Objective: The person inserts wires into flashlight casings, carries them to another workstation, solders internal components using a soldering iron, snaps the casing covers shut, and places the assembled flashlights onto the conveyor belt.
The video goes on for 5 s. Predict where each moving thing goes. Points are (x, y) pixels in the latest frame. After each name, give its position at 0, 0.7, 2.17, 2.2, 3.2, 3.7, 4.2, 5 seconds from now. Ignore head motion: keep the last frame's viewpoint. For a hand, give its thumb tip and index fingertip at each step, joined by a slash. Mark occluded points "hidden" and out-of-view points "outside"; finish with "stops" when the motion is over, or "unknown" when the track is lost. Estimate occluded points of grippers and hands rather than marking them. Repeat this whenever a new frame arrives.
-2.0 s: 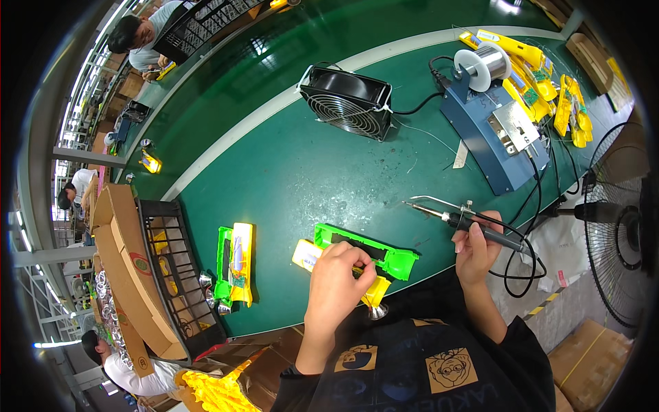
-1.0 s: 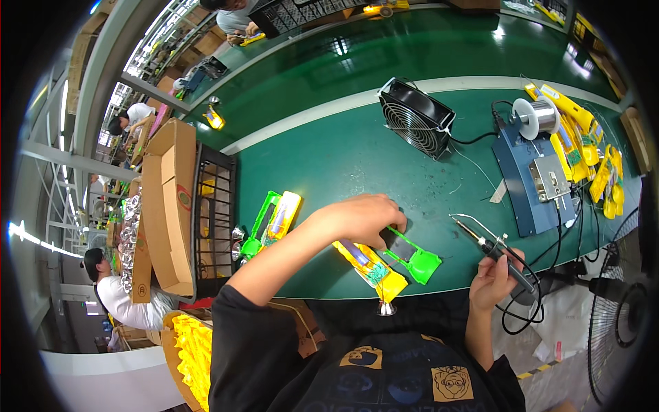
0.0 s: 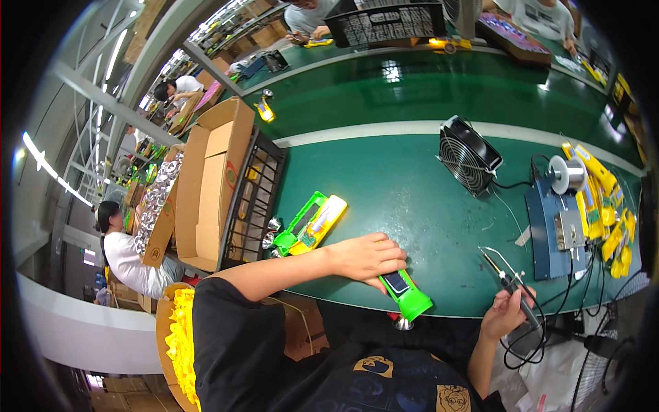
green flashlight cover: (397, 285) (367, 180) (344, 92) stops
yellow flashlight casing with wired reflector: (389, 289) (367, 193) (349, 98) stops
green flashlight cover: (301, 219) (301, 219) (301, 219) (301, 219) (319, 244) (391, 271) (400, 278) (370, 277)
yellow flashlight casing with wired reflector: (320, 225) (320, 225) (320, 225) (320, 225) (340, 233) (394, 245) (399, 250) (391, 263)
left hand: (385, 291)/(403, 262) (361, 202)/(361, 169) (299, 219)/(296, 214) (299, 215)/(295, 210) (355, 212)/(324, 196) (379, 224)/(375, 247) (373, 276)/(364, 256) (349, 254)/(362, 259)

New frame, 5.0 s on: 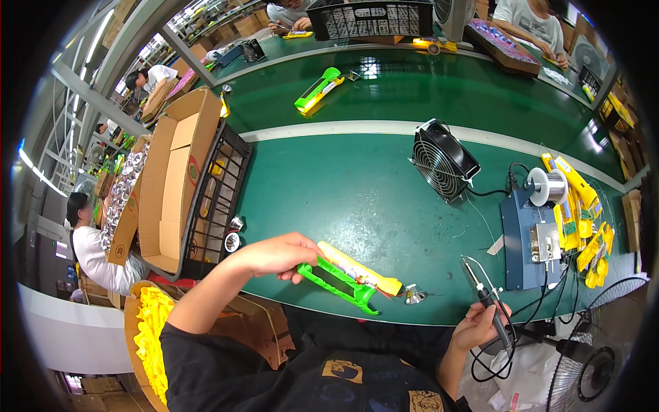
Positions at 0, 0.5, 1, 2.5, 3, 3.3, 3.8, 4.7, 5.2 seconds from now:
soldering iron: (488, 303) (486, 302) (487, 304) hidden (500, 284) (494, 271) (478, 277) (472, 271) (472, 270)
green flashlight cover: (336, 282) (351, 268) (411, 214) (399, 243) (407, 244) stops
yellow flashlight casing with wired reflector: (358, 270) (389, 256) stops
left hand: (314, 259)/(328, 264) (347, 226)/(342, 239) (347, 195)/(342, 201) (396, 236)/(397, 230) (394, 261)/(399, 255) (397, 258)/(399, 254) (395, 257)/(395, 256) stops

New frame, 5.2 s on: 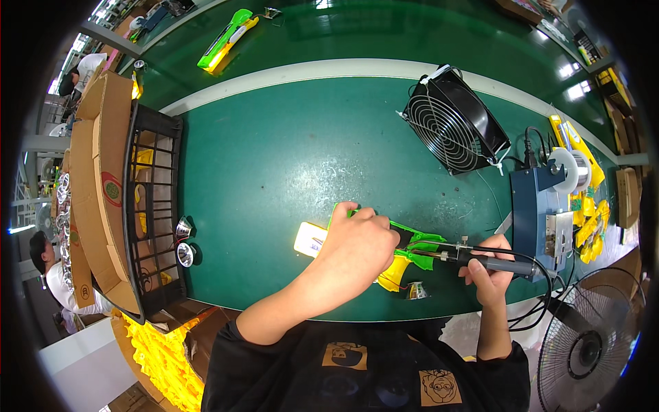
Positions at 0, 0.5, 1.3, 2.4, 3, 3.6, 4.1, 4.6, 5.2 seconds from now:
soldering iron: (480, 262) (477, 261) (514, 279) (501, 281) (502, 282) (502, 278) (501, 278) (500, 273) (501, 269)
green flashlight cover: (398, 236) (400, 237) (400, 237) (395, 237) (394, 235) (393, 233) (384, 228) (366, 219) (356, 253)
yellow flashlight casing with wired reflector: (387, 271) (387, 271) (387, 271) (387, 271) (387, 271) (387, 271) (387, 271) (387, 271) (360, 281)
left hand: (385, 246)/(380, 249) (386, 247)/(381, 249) (383, 245)/(378, 247) (380, 243)/(377, 243) (379, 243)/(377, 241) (379, 241)/(376, 239) (375, 214)/(376, 201) (334, 233)/(347, 204) (344, 264)/(356, 230)
right hand: (470, 259)/(479, 252) (470, 257)/(476, 254) (527, 284)/(523, 272) (511, 284)/(511, 273) (510, 283)/(510, 273) (510, 281)/(511, 270) (509, 280)/(510, 269) (509, 278)/(509, 268) (510, 273)/(508, 263)

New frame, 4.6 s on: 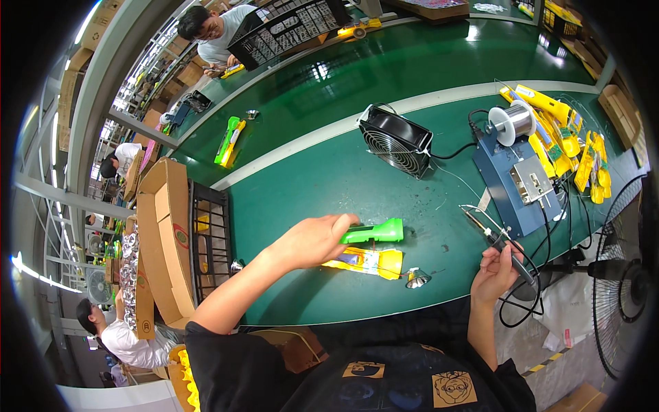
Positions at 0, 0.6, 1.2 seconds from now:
green flashlight cover: (364, 233) (366, 262) (297, 163)
yellow flashlight casing with wired reflector: (362, 261) (362, 274) (296, 171)
left hand: (343, 247)/(348, 225) (359, 274)/(360, 243) (304, 181)/(288, 158)

